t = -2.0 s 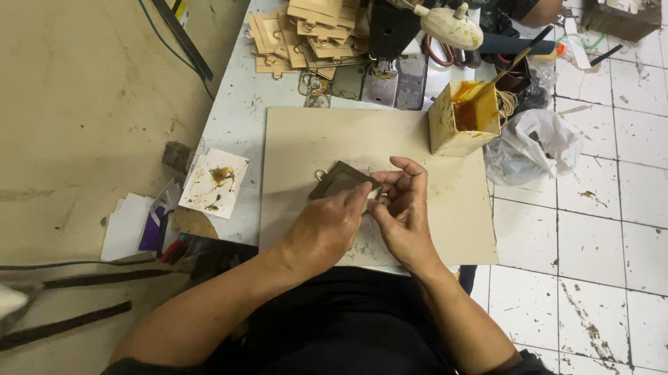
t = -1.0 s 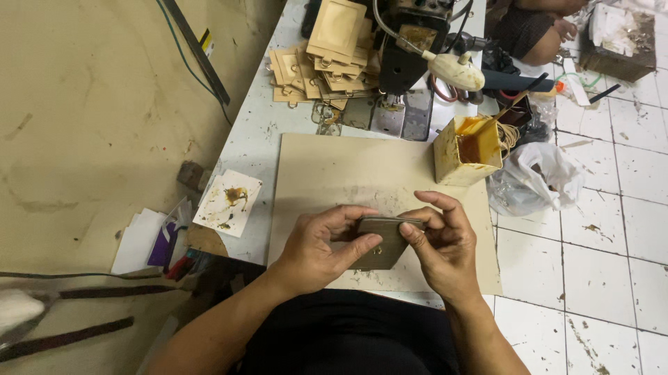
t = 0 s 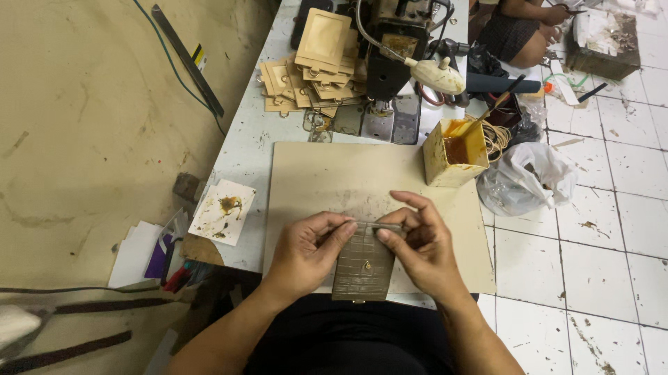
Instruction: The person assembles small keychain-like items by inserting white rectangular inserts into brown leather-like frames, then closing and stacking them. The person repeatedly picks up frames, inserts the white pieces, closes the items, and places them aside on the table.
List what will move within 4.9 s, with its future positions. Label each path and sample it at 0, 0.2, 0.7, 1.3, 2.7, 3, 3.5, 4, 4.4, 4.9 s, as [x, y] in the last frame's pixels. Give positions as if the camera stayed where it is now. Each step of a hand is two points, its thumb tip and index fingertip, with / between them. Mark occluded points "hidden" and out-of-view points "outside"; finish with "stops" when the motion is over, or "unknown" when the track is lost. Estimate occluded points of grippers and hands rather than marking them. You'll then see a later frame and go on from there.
dark brown card holder with metal ring: [364, 260] [362, 260] [363, 249] [360, 251] [252, 157] stops
tan card holder with white lining: [324, 39] [324, 39] [324, 39] [324, 39] [321, 29] [363, 161] [395, 256] [342, 248] [353, 245] [363, 246]
left hand: [352, 228]/[357, 225] [352, 228]/[358, 230] [355, 233]/[364, 224] [356, 241]/[369, 224] [334, 63]/[292, 37] [326, 196]/[334, 131] [358, 280]/[373, 221] [343, 218]/[353, 208] [357, 232]/[367, 219] [358, 235]/[366, 217]
right hand: [377, 234]/[391, 193] [379, 231]/[385, 198] [376, 239]/[383, 209] [382, 233]/[390, 198] [405, 211]/[401, 197] [406, 214]/[409, 191] [403, 233]/[409, 199] [380, 251]/[387, 207] [463, 195]/[503, 146] [450, 191]/[455, 149]

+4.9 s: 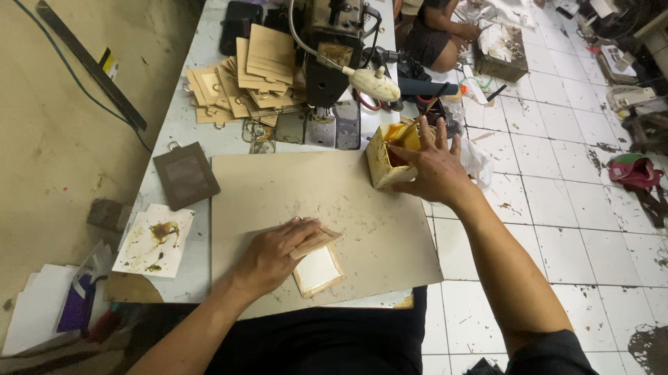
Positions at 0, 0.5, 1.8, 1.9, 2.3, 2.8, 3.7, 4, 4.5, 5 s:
tan card holder with white lining: [315, 258] [322, 250] [299, 227] [297, 230] [298, 232] [304, 234] [299, 244] stops
left hand: [308, 246]/[315, 226] [312, 233]/[325, 218] [310, 204]/[287, 229] [312, 208]/[287, 233] [307, 210]/[288, 230] [309, 206]/[289, 233] [301, 209]/[294, 229] [299, 219]/[305, 220] stops
right hand: [391, 192]/[391, 152] [401, 179]/[400, 155] [307, 250]/[288, 242] [308, 260]/[287, 248] [316, 289]/[296, 285] [343, 234]/[322, 225] [351, 288]/[330, 278] [316, 285]/[300, 288] [332, 278]/[318, 281] [350, 273]/[325, 275]

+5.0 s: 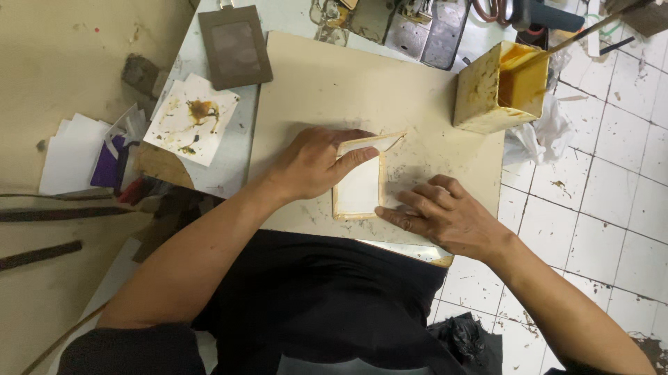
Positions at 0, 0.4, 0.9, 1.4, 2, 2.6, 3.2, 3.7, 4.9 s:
tan card holder with white lining: [360, 174] [361, 174] [405, 161] [415, 160] [380, 164] [381, 157] [381, 148] [378, 139] [377, 136]
left hand: [371, 141]/[376, 141] [372, 140]/[381, 140] [377, 141]/[386, 109] [392, 208]/[358, 86] [386, 142]/[379, 131] [382, 138]/[347, 150] [382, 130]/[340, 142] [377, 113]/[338, 140] [380, 117]/[341, 140]
right hand: [408, 217]/[378, 212] [406, 193]/[384, 184] [433, 210]/[508, 144] [443, 156]/[525, 89] [503, 135]/[569, 75] [485, 130]/[504, 74] [519, 125]/[524, 111] [383, 176]/[363, 150] [374, 220]/[356, 208]

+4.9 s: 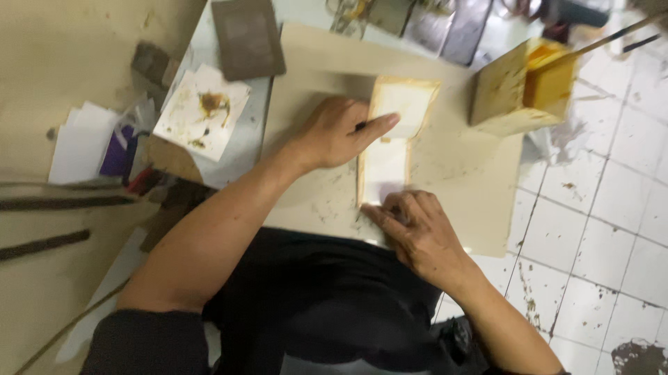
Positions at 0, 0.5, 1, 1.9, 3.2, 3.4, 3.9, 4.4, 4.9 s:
tan card holder with white lining: [389, 140] [390, 142] [390, 144] [387, 146] [388, 151] [385, 157] [384, 159] [384, 156] [381, 161]
left hand: [393, 120]/[352, 142] [392, 119]/[351, 143] [395, 122]/[356, 144] [394, 125]/[355, 149] [390, 133]/[343, 137] [388, 139]/[374, 151] [397, 143]/[352, 151] [395, 143]/[352, 151] [394, 145]/[351, 157]
right hand: [383, 225]/[365, 212] [427, 165]/[406, 146] [426, 216]/[404, 201] [412, 218]/[385, 211] [505, 135]/[516, 87] [537, 135]/[546, 99] [401, 187]/[380, 172] [378, 220]/[356, 215] [411, 232]/[386, 222]

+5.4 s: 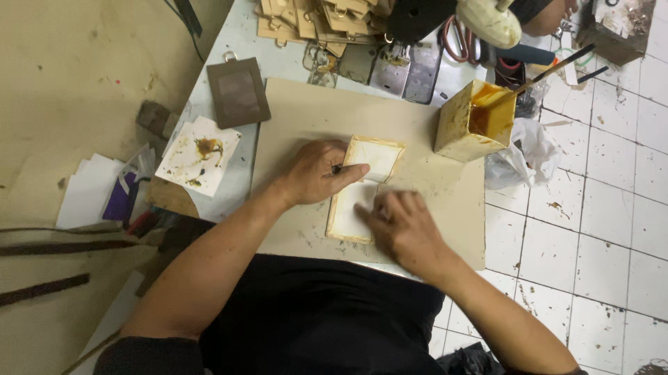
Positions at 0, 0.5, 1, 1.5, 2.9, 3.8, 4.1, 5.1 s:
dark brown card holder with metal ring: [238, 93] [238, 93] [238, 93] [238, 93] [238, 93] [247, 100] [252, 74] [245, 71]
tan card holder with white lining: [359, 185] [362, 192] [495, 255] [492, 286] [484, 264] hidden hidden hidden
left hand: [368, 171]/[333, 179] [368, 177]/[340, 183] [374, 202]/[389, 148] [383, 203]/[394, 175] [374, 190]/[373, 190] [257, 139]/[246, 66] [259, 116]/[254, 39] outside
right hand: [374, 222]/[356, 213] [402, 208]/[412, 155] [543, 257]/[553, 220] [514, 300]/[545, 274] [501, 268]/[530, 257] [419, 213]/[445, 181] [413, 213]/[439, 181] [420, 211]/[442, 182]

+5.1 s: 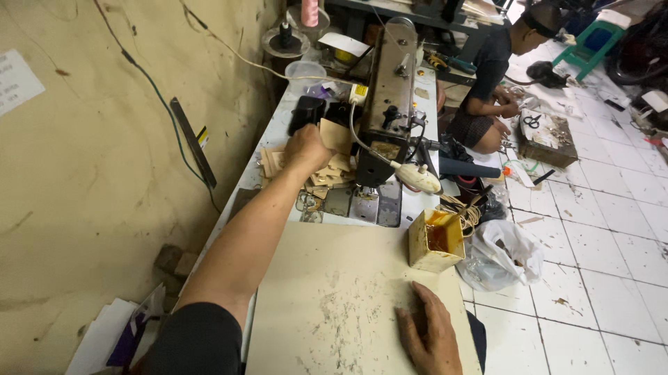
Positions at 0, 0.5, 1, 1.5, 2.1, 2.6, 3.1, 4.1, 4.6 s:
tan card holder with white lining: [333, 136] [332, 278] [351, 315] [347, 317] [351, 319] [351, 310] [342, 310] [338, 293] [340, 296]
left hand: [339, 154]/[318, 145] [328, 258]/[339, 254] [367, 363]/[353, 302] [349, 285]/[347, 286] [349, 296]/[352, 287] [341, 296]/[354, 283] [337, 287]/[346, 275] [333, 268]/[314, 297] [333, 269]/[312, 296]
right hand: [400, 315]/[414, 286] [402, 316]/[414, 286] [386, 329]/[387, 293] [375, 330]/[388, 288] [439, 274]/[457, 236] [428, 270]/[434, 237] [438, 277]/[432, 265] [350, 323]/[326, 312] [367, 337]/[351, 331]

